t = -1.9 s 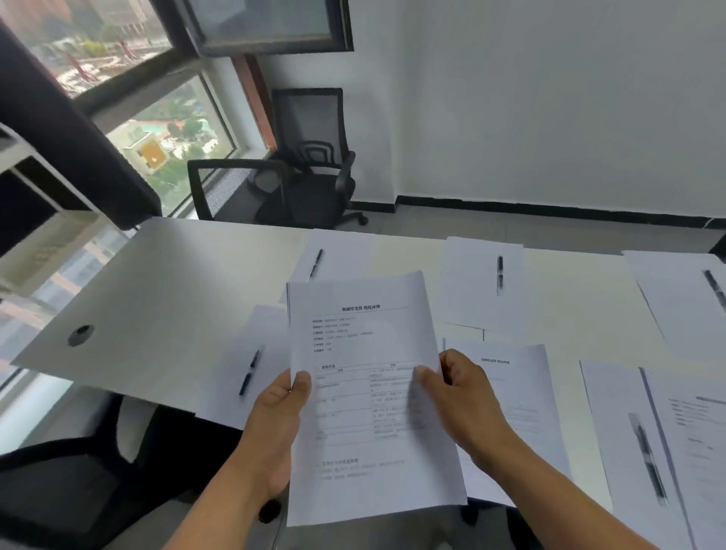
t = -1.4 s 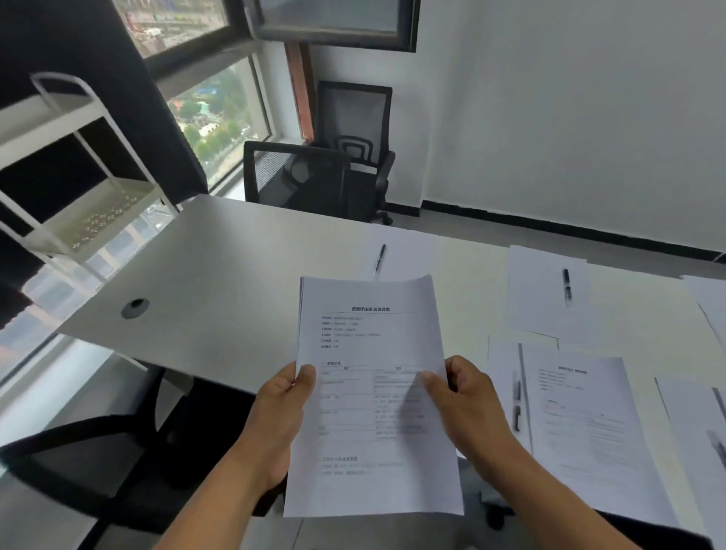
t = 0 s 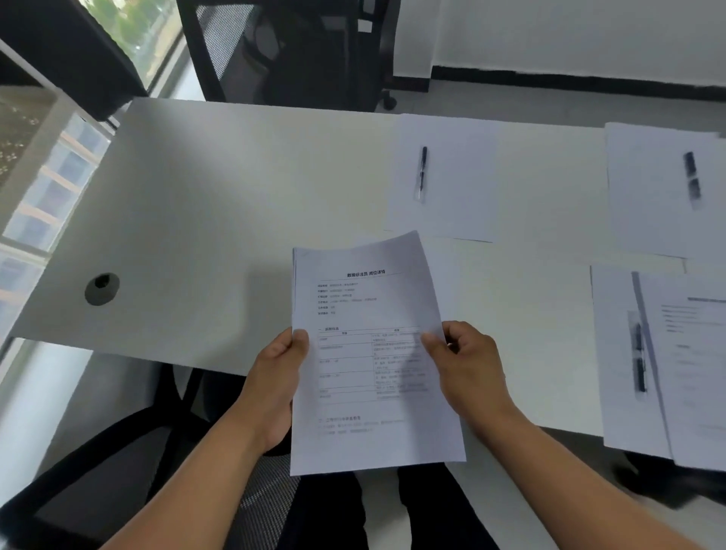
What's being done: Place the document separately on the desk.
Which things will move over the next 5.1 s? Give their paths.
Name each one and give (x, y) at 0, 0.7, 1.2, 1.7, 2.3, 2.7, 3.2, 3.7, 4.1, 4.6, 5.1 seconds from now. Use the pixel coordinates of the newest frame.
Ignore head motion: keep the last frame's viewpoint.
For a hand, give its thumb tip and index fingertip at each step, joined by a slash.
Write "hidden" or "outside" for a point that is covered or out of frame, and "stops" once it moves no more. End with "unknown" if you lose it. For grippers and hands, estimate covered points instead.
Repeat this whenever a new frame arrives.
printed paper document: (372, 356) (381, 354) (413, 336) (453, 329) (465, 333) (477, 335) (560, 285) hidden hidden hidden hidden
printed paper document: hidden hidden (327, 354) (339, 353) (343, 362) (366, 363) (446, 335) (595, 330) outside hidden hidden
left hand: (304, 334)/(325, 331) (311, 332)/(329, 328) (310, 331)/(327, 329) (287, 329)/(304, 324) (282, 340)/(300, 335) (303, 340)/(320, 333) (368, 300)/(388, 295) (510, 259)/(533, 251) (701, 224)/outside unknown
right hand: (427, 330)/(425, 346) (431, 338)/(435, 353) (465, 328)/(471, 352) (504, 328)/(509, 347) (513, 329)/(516, 345) (516, 327)/(532, 328) (535, 291)/(529, 326) (687, 304)/(675, 304) outside unknown

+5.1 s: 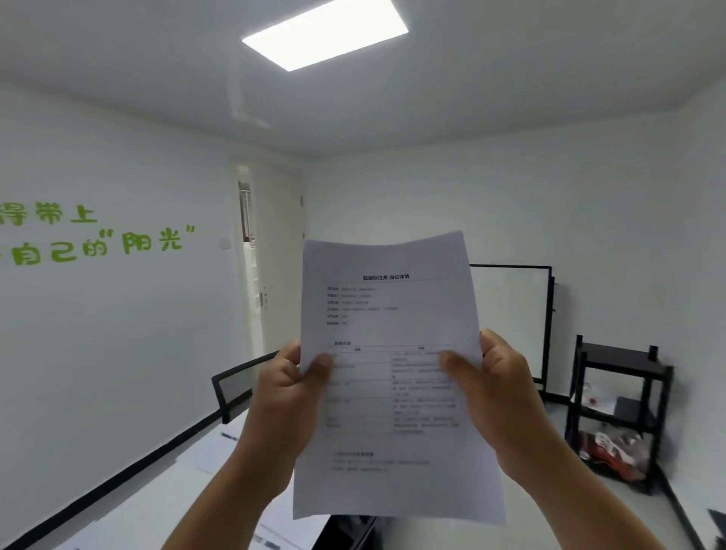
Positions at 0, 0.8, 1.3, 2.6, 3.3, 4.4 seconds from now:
printed paper document: (394, 376) (533, 288) (538, 256) (487, 243) (456, 243) (381, 248)
left hand: (326, 355)/(340, 349) (494, 282)/(501, 275) (511, 254)/(510, 250) (470, 242)/(474, 239) (445, 242)/(447, 240) (373, 250)/(374, 248)
right hand: (446, 357)/(444, 351) (570, 276)/(566, 274) (561, 256)/(559, 252) (500, 238)/(497, 235) (465, 240)/(462, 239) (386, 247)/(385, 246)

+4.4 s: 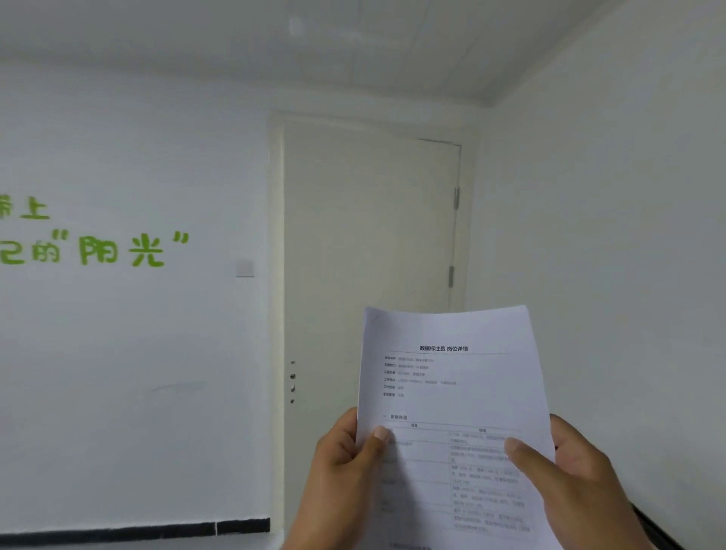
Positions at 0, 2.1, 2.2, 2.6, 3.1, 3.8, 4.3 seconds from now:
printed paper document: (454, 442) hidden hidden outside outside outside outside

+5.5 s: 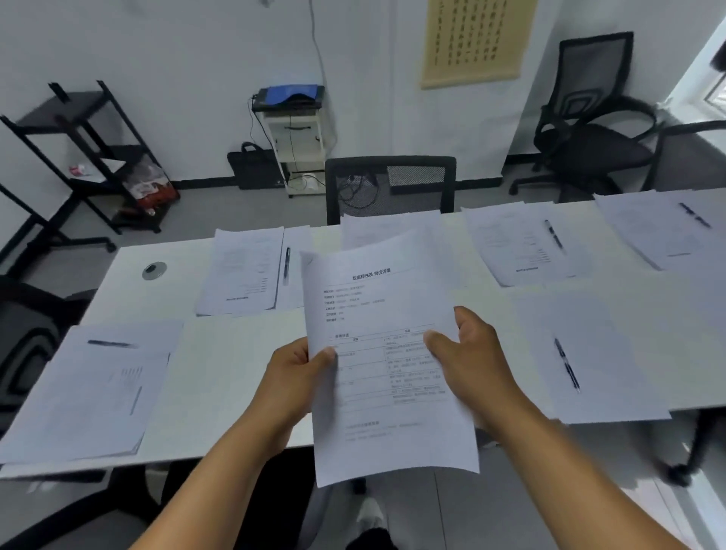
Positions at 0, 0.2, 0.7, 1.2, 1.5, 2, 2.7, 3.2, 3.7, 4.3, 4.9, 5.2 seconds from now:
printed paper document: (383, 361) (384, 370) (374, 376) (388, 378) (394, 381) (431, 379) (426, 370) (433, 368) (443, 363) stops
printed paper document: hidden hidden hidden (326, 388) (325, 393) (339, 405) (342, 405) (358, 390) (388, 358) (558, 341) (671, 336) (651, 337)
left hand: (329, 351)/(350, 352) (330, 361)/(348, 365) (333, 363)/(345, 366) (329, 368)/(341, 370) (325, 373)/(337, 374) (301, 388)/(311, 388) (301, 387)/(311, 388) (318, 373)/(327, 374) (346, 339)/(357, 342) (505, 316)/(520, 319) (631, 312)/(627, 314) (611, 315)/(609, 320)
right hand: (431, 332)/(423, 328) (419, 341)/(410, 336) (409, 355)/(402, 354) (418, 359)/(423, 364) (426, 360)/(426, 367) (461, 358)/(463, 364) (453, 355)/(453, 356) (455, 355)/(463, 352) (428, 332)/(428, 345) (601, 320)/(602, 336) (697, 312)/outside (687, 316)/(691, 335)

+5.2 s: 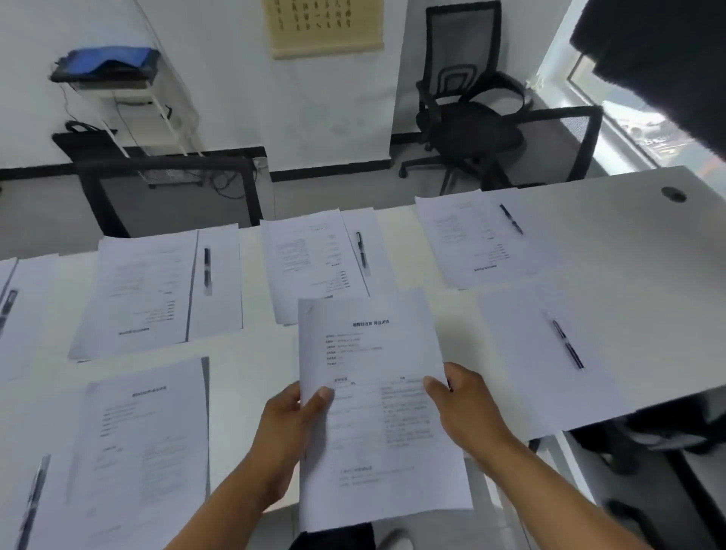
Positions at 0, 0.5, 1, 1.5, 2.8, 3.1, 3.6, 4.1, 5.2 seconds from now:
printed paper document: (379, 406) (384, 411) (396, 414) (420, 393) (426, 389) (396, 395) stops
printed paper document: hidden hidden (312, 448) (305, 444) (339, 425) (363, 412) (431, 397) (472, 382) (625, 356)
left hand: (329, 387)/(337, 388) (327, 403)/(342, 407) (303, 429)/(322, 427) (254, 452)/(270, 448) (289, 414)/(303, 415) (314, 405)/(329, 405) (383, 387)/(402, 393) (418, 364)/(433, 365) (596, 345)/(589, 363)
right hand: (426, 373)/(432, 393) (427, 378)/(446, 392) (431, 381)/(433, 394) (455, 370)/(451, 377) (446, 379)/(452, 362) (457, 370)/(453, 366) (489, 366)/(517, 382) (527, 356)/(533, 373) (669, 329)/(699, 335)

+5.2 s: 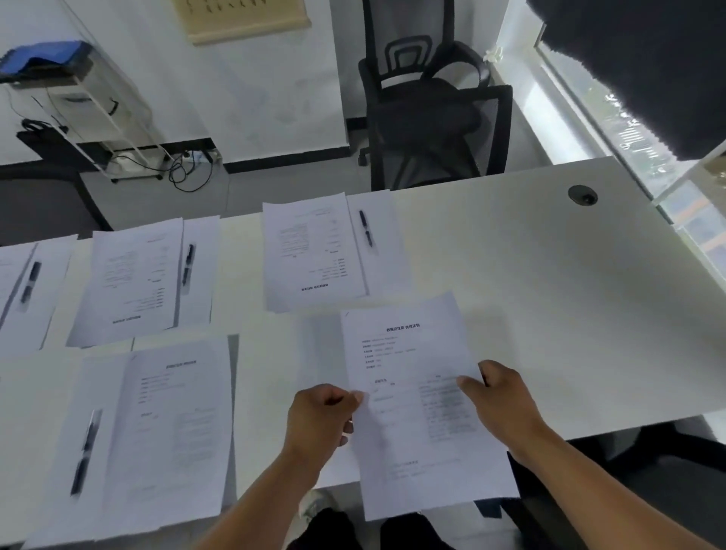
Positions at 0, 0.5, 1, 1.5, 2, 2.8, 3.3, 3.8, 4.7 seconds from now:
printed paper document: (422, 405) (439, 386) (435, 385) (432, 384) stops
left hand: (360, 396)/(349, 417) (380, 378)/(369, 400) (374, 377)/(366, 396) (360, 383)/(359, 400) (339, 385)/(339, 396) (306, 374)/(303, 377) (343, 396)/(323, 350) (339, 443)/(317, 366) (345, 439)/(340, 371)
right hand: (464, 380)/(487, 391) (482, 368)/(497, 375) (478, 367)/(488, 376) (473, 366)/(481, 377) (446, 380)/(466, 353) (418, 375)/(429, 348) (416, 389)/(432, 331) (404, 434)/(415, 359) (407, 412)/(415, 353)

